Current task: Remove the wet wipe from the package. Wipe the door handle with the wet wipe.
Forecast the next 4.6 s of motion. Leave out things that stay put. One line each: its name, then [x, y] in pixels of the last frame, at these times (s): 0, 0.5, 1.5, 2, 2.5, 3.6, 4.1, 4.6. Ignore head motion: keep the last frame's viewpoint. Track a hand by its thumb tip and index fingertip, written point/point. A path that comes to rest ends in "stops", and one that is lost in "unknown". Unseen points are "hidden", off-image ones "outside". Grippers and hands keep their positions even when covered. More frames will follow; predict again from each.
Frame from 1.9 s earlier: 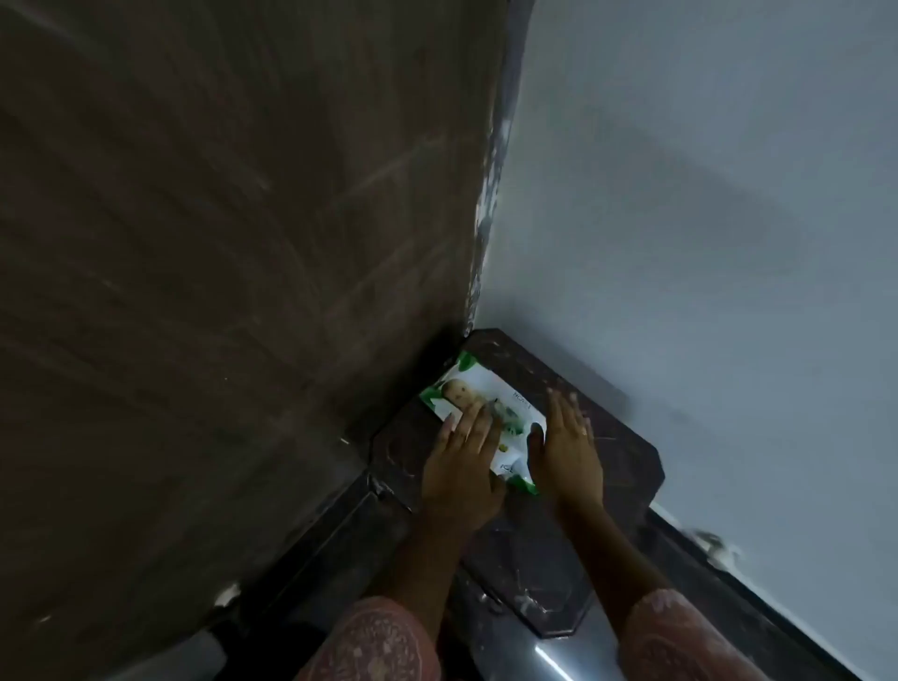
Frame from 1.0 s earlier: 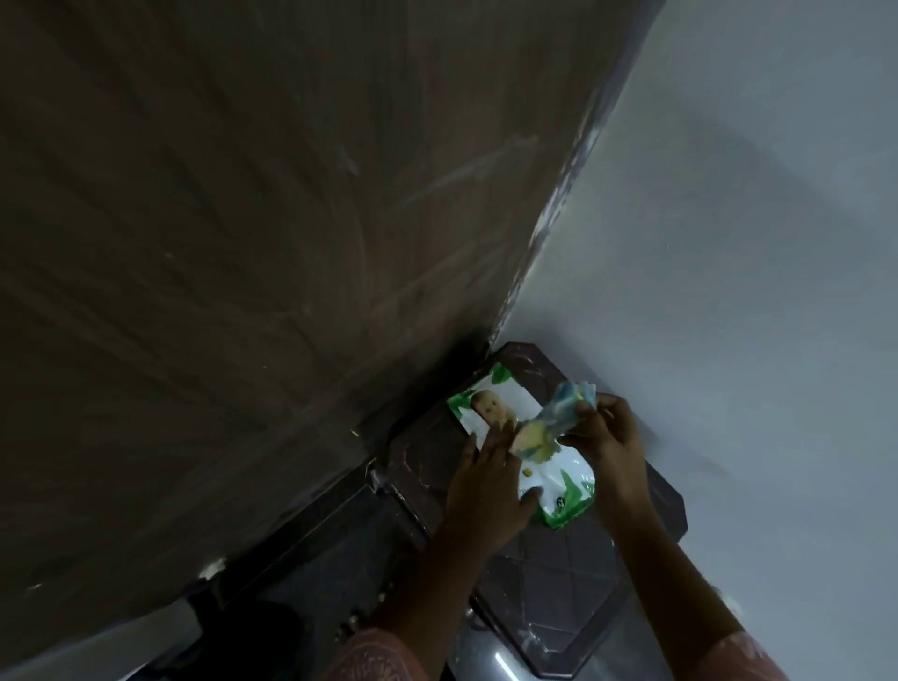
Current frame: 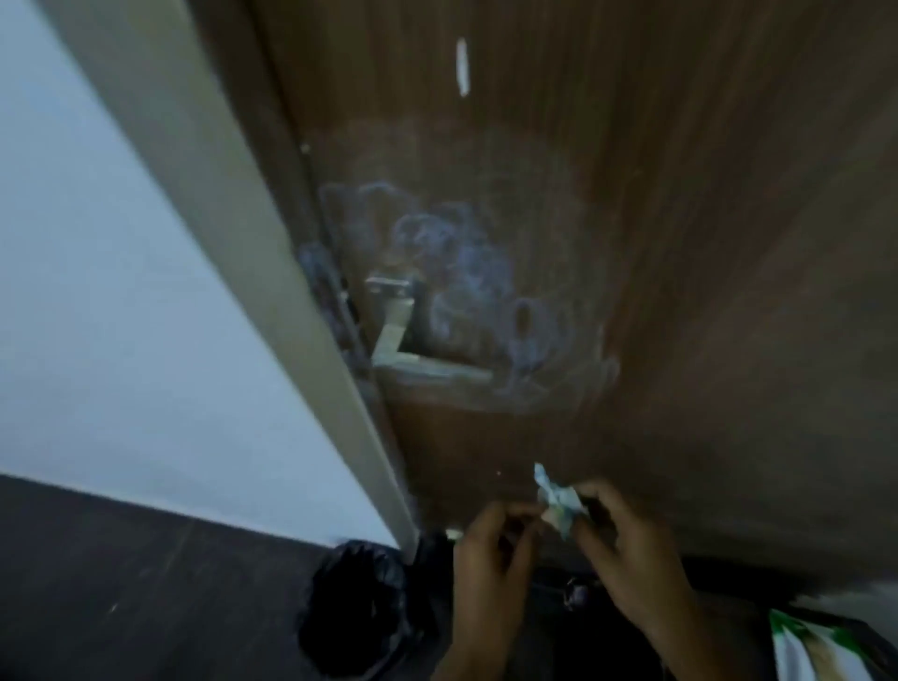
crumpled white-green wet wipe: [557, 503] [427, 393] [390, 360] [383, 361] [381, 341] [464, 371] [437, 359] [374, 314]
left hand: [536, 518]/[551, 518] [391, 411]/[362, 360] [388, 399]/[371, 337] [386, 395]/[365, 334] [331, 330]/[292, 267] unknown
right hand: [561, 521]/[554, 504] [451, 398]/[446, 380] [408, 377]/[401, 352] [403, 353]/[383, 336] [409, 365]/[390, 345] [508, 415]/[474, 393] [458, 353]/[436, 330] [392, 334]/[403, 342]

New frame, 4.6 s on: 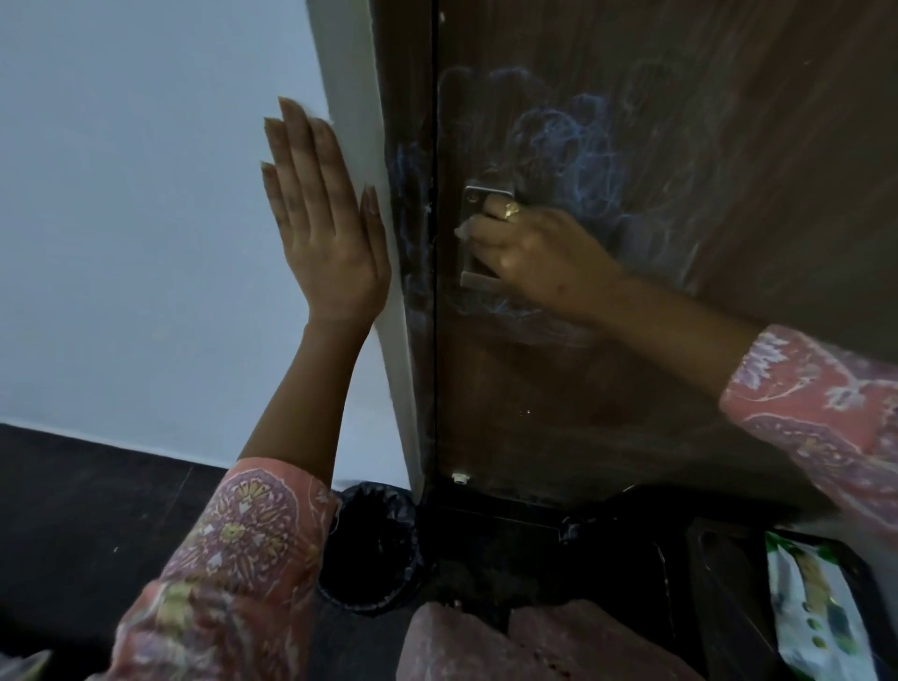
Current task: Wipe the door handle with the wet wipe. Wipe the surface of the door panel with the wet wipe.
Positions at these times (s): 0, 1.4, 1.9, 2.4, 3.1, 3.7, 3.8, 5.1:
crumpled white-green wet wipe: [464, 232] [464, 253] hidden hidden [532, 286] [466, 309] [441, 308] [413, 303]
left hand: [355, 179]/[300, 125] [350, 182]/[295, 127] [358, 180]/[306, 124] [349, 181]/[283, 135] [353, 184]/[287, 130] [357, 183]/[296, 109] [354, 184]/[296, 130] [355, 192]/[303, 114]
right hand: [485, 252]/[485, 265] [429, 307]/[424, 282] [496, 337]/[489, 320] unknown

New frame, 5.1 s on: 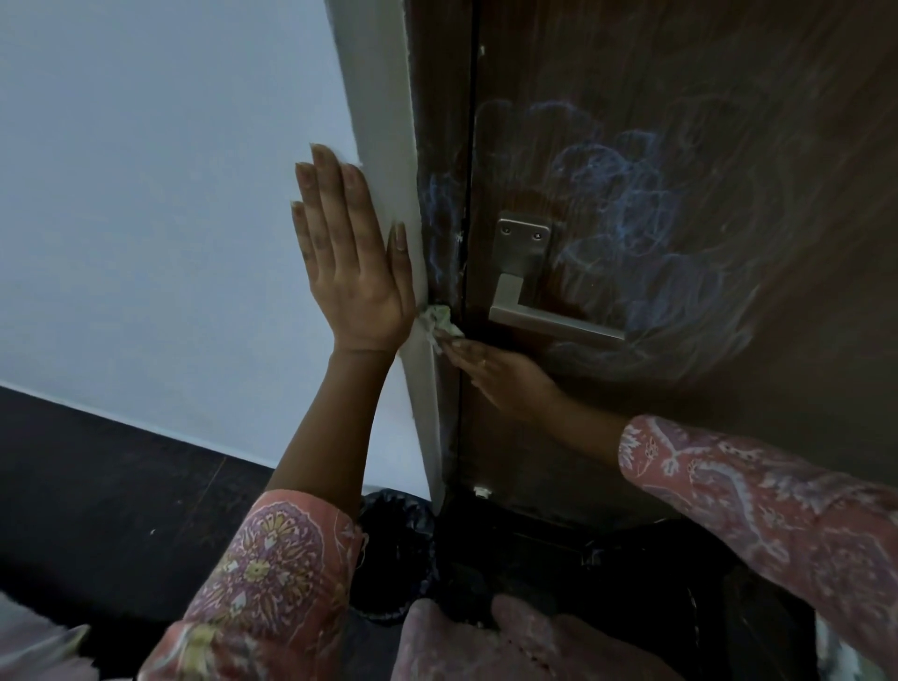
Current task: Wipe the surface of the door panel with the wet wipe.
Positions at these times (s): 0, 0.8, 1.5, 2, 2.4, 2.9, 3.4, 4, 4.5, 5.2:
crumpled white-green wet wipe: [439, 324] [441, 287] [414, 194] [417, 189] [420, 185] [424, 179] [485, 178] [528, 165] [510, 168] [648, 182]
right hand: [467, 384]/[435, 348] [430, 332]/[426, 318] [433, 218]/[425, 219] [424, 317]/[421, 312] [429, 268]/[426, 276] [446, 184]/[436, 170] [495, 200]/[495, 174] [540, 177]/[543, 150] [518, 198]/[519, 168] [653, 196]/[652, 169]

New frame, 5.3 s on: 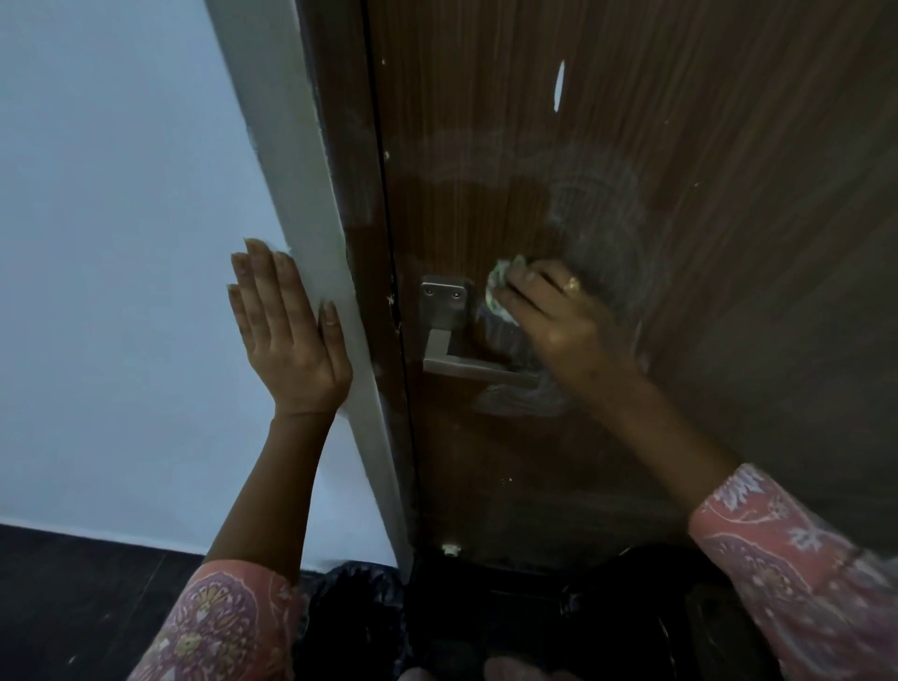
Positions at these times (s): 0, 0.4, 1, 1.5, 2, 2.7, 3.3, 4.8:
crumpled white-green wet wipe: [501, 288] [520, 250] [542, 212] [583, 222] [658, 236] [573, 280] [556, 153] [643, 347]
right hand: [523, 296]/[507, 275] [541, 278]/[537, 244] [546, 222]/[544, 201] [591, 238]/[587, 221] [660, 261]/[655, 239] [588, 307]/[578, 280] [552, 189]/[546, 158] [651, 361]/[639, 346]

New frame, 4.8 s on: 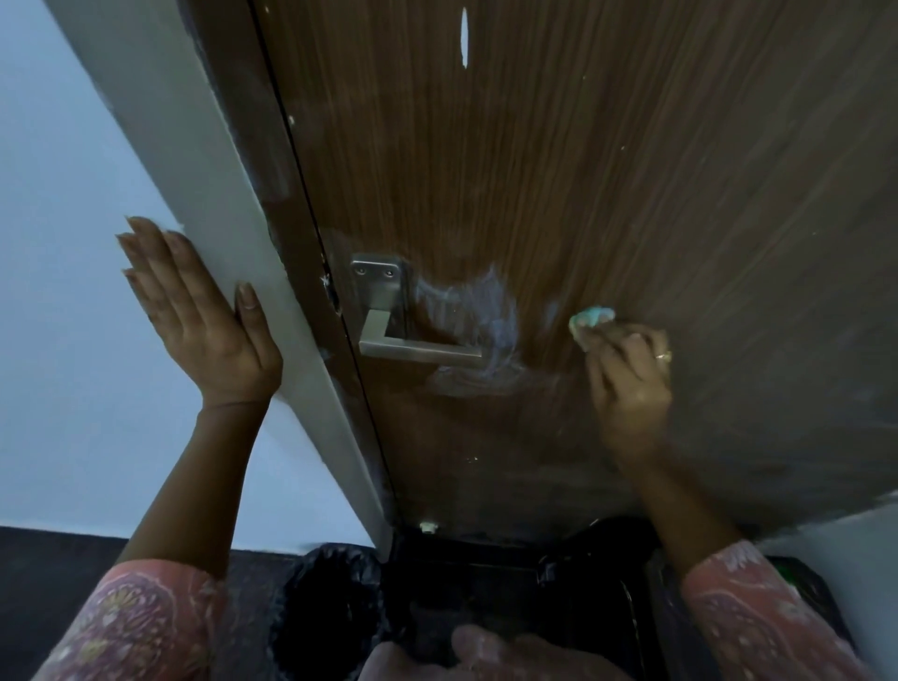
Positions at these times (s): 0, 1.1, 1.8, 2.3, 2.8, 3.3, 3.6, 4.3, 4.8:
crumpled white-green wet wipe: [589, 323] [467, 376] [401, 391] [491, 388] [563, 386] [499, 296] [478, 365] [518, 283] [465, 279]
right hand: [596, 338]/[586, 322] [478, 395]/[472, 382] [416, 409]/[401, 407] [492, 402]/[489, 397] [571, 400]/[568, 397] [515, 304]/[514, 286] [494, 379]/[481, 364] [531, 289]/[525, 276] [483, 281]/[479, 267]

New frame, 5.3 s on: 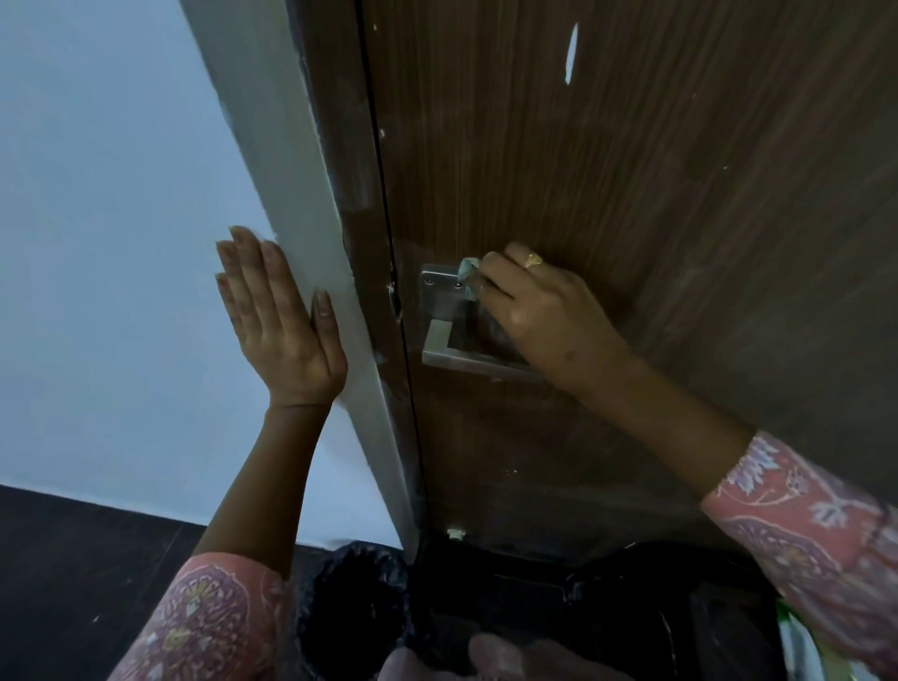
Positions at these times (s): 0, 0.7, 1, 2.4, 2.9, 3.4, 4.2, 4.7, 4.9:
crumpled white-green wet wipe: [469, 272] [510, 314] [535, 357] [494, 378] [514, 360] [443, 407] [347, 245] [375, 351] [383, 384]
left hand: [304, 287]/[239, 233] [300, 284]/[241, 242] [304, 289]/[242, 244] [307, 285]/[248, 237] [312, 289]/[254, 243] stops
right hand: [499, 288]/[485, 282] [531, 318]/[523, 310] [546, 381]/[534, 365] [508, 410]/[503, 373] [550, 392]/[522, 361] [470, 441]/[452, 418] [347, 289]/[355, 271] [391, 384]/[382, 370] [394, 415]/[387, 403]

